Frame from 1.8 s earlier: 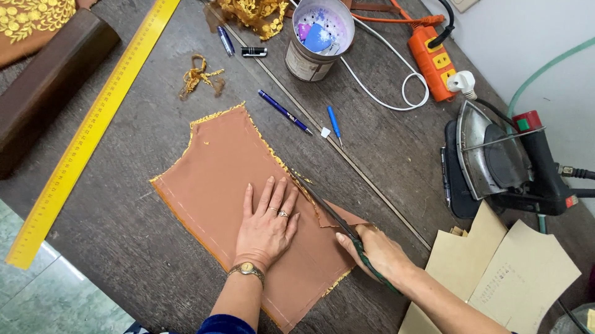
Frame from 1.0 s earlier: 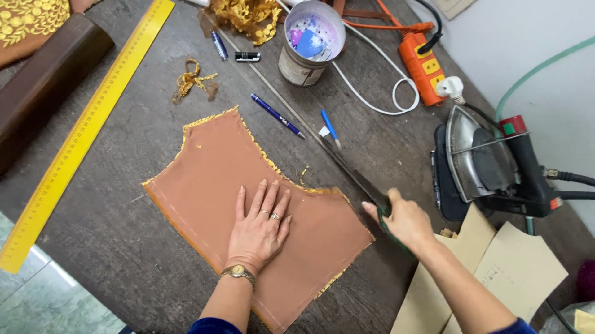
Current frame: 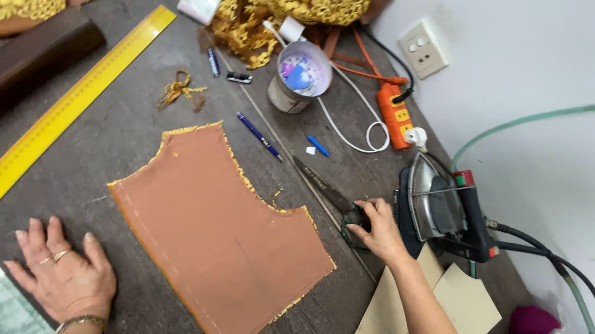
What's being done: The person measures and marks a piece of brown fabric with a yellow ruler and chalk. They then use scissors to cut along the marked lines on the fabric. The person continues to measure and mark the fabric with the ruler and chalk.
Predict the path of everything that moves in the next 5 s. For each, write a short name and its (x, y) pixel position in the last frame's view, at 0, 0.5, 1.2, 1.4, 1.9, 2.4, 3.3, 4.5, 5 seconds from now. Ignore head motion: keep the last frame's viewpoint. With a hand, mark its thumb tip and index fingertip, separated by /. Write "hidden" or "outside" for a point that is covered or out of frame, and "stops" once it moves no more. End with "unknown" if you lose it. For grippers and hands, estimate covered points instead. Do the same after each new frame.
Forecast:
yellow ruler: (67, 113) (67, 113) (67, 113) (67, 113) (67, 113) (67, 113) (67, 113) (67, 113) (83, 91)
small yellow fabric trimming: (276, 197) (269, 191) (183, 73) hidden hidden hidden hidden hidden hidden
left hand: (89, 240)/(52, 222) (94, 237)/(58, 219) (91, 236)/(56, 219) (88, 234)/(51, 219) (89, 237)/(54, 220) (91, 247)/(58, 221) (97, 244)/(68, 216) (99, 225)/(83, 192) (54, 146)/(47, 105)
right hand: (349, 225)/(354, 202) (283, 197)/(276, 191) (211, 79)/(211, 79) (205, 76)/(194, 70) (317, 231)/(321, 248) (332, 294)/(331, 307) (331, 297)/(331, 310) (330, 299)/(328, 313) (292, 200)/(291, 201)

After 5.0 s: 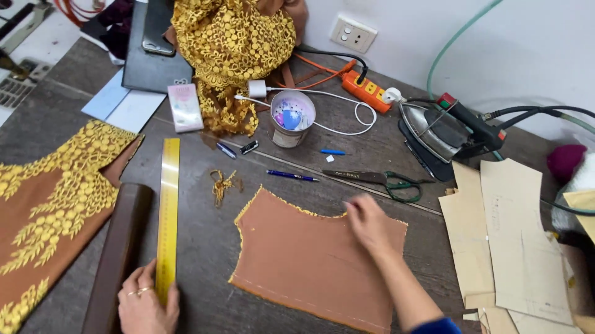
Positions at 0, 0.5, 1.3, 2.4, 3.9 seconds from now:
yellow ruler: (167, 237) (172, 231) (271, 249) (320, 306) (321, 259)
dark blue pen: (293, 175) (297, 172) (456, 315) stops
left hand: (177, 285)/(155, 262) (175, 278)/(153, 253) (220, 302)/(220, 309) (207, 283)/(207, 274) (206, 214)/(203, 214)
right hand: (349, 205)/(348, 206) (304, 186)/(303, 177) (446, 307)/(441, 299) (438, 313)/(439, 313) (440, 304)/(442, 305)

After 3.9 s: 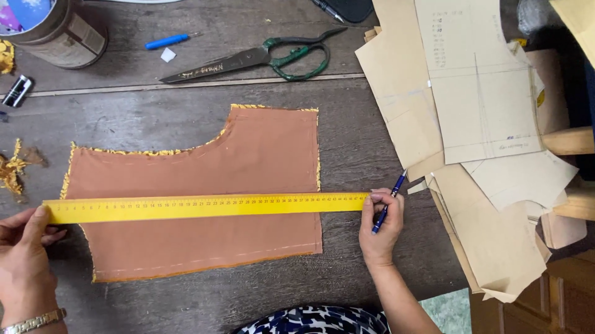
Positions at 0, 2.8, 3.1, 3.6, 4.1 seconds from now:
yellow ruler: (209, 206) hidden outside (86, 262) (290, 224)
dark blue pen: (390, 201) (130, 121) stops
white tailor's chalk: (168, 55) (117, 46) (81, 85) (262, 153) (352, 130)
right hand: (370, 199)/(372, 199) (121, 54)/(126, 40) (91, 89)/(82, 73) (268, 145)/(262, 134) (351, 134)/(345, 124)

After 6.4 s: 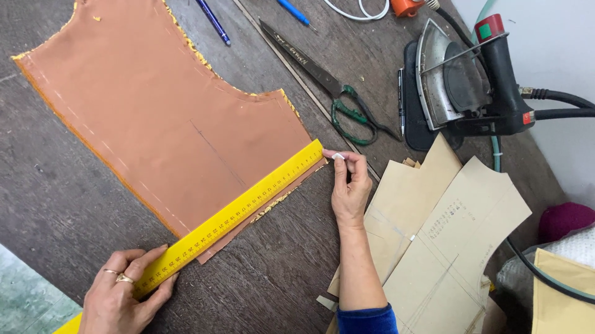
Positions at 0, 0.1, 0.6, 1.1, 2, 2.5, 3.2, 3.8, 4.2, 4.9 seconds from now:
yellow ruler: (195, 242) (191, 246) (190, 249) (196, 245) (214, 231) (225, 224) (224, 224) (224, 223) stops
white tailor's chalk: (338, 157) (338, 156) (339, 156) (340, 155) (344, 154) (353, 151) (326, 170) (333, 159) (330, 173) (333, 165)
left hand: (172, 276)/(162, 247) (171, 276)/(163, 245) (176, 277)/(169, 244) (179, 276)/(178, 249) (261, 187)/(269, 183) (279, 176)/(300, 172) (275, 174)/(291, 172) (277, 174)/(293, 174) (279, 176)/(295, 173) (281, 177)/(303, 178)
right hand: (340, 158)/(339, 158) (340, 158)/(340, 158) (341, 157)/(342, 159) (342, 156)/(343, 157) (344, 156)/(341, 154) (351, 153)/(350, 151) (327, 173)/(330, 170) (333, 165)/(336, 163) (331, 176)/(334, 175) (334, 167)/(337, 166)

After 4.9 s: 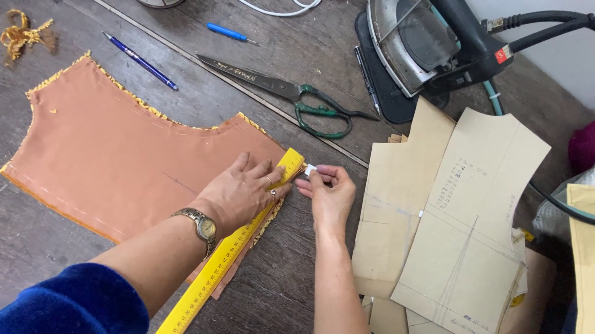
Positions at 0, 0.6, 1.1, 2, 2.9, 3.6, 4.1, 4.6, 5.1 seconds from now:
yellow ruler: (221, 257) (221, 258) (217, 263) (215, 265) (213, 270) (213, 269) (208, 275) stops
white tailor's chalk: (310, 170) (308, 163) (301, 174) (298, 183) (295, 187) (295, 185) (287, 198) stops
left hand: (261, 198)/(285, 191) (263, 197)/(283, 186) (262, 194)/(282, 184) (261, 193)/(282, 185) (249, 212)/(283, 185) (244, 218)/(284, 182) (244, 223)/(279, 190) (250, 220)/(265, 208) (245, 222)/(267, 208)
right hand: (311, 172)/(315, 169) (308, 169)/(311, 165) (301, 177)/(303, 174) (300, 183)/(301, 177) (296, 188)/(298, 181) (296, 186)/(299, 179) (287, 200)/(289, 193) (290, 195)/(294, 187) (289, 197)/(293, 189)

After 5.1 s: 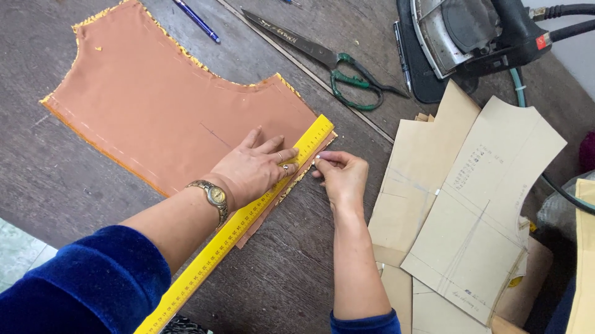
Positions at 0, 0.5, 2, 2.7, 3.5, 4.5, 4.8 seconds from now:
white tailor's chalk: (315, 161) (307, 169) (297, 181) (288, 192) (280, 201) stops
left hand: (270, 182)/(292, 171) (267, 187)/(294, 169) (269, 186)/(296, 168) (259, 192)/(294, 171) (269, 177)/(296, 169) (248, 206)/(280, 182) (248, 207)/(280, 181)
right hand: (316, 162)/(319, 156) (307, 172)/(310, 165) (296, 184)/(300, 177) (289, 193)/(292, 187) (281, 202)/(284, 196) stops

